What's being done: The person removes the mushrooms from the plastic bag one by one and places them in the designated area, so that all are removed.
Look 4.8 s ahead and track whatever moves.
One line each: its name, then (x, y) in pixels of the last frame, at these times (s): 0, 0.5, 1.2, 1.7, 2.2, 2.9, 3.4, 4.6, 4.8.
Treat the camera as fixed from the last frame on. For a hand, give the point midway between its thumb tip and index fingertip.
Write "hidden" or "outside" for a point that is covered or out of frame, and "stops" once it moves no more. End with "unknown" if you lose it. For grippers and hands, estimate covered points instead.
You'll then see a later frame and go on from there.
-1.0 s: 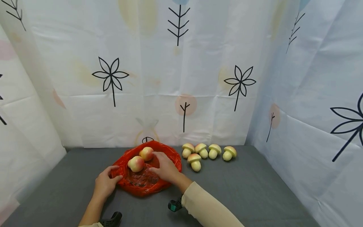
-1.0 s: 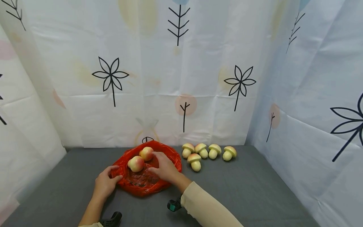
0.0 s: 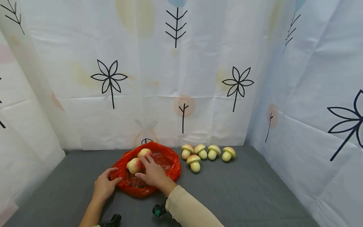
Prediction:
toy mushroom: (135, 166) (135, 166) (138, 168) (142, 170) (144, 171) (148, 165) (154, 160) (185, 159) (188, 161)
right hand: (135, 166) (131, 168) (134, 170) (138, 170) (142, 170) (145, 164) (152, 159) (184, 162) (187, 163)

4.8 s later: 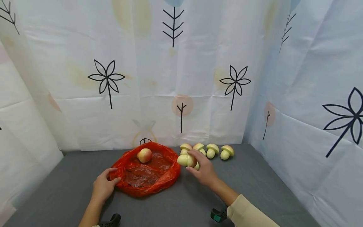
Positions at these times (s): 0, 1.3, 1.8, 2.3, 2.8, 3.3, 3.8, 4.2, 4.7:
toy mushroom: (187, 160) (208, 173) (208, 170) (207, 170) (207, 166) (206, 164) stops
right hand: (186, 162) (208, 172) (209, 169) (204, 171) (207, 166) (207, 164) (207, 163) (207, 162) (204, 158)

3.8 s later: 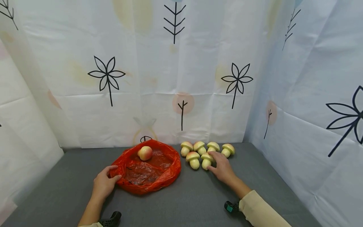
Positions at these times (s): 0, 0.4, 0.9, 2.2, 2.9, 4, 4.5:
right hand: (207, 161) (208, 160) (205, 157) (180, 147) (164, 147) (145, 153) (139, 155)

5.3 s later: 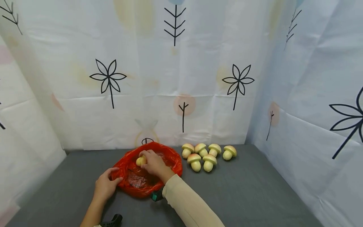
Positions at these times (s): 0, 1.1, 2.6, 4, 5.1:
toy mushroom: (142, 161) (141, 163) (154, 168) (184, 157) (211, 172)
right hand: (138, 163) (138, 165) (151, 169) (183, 158) (211, 173)

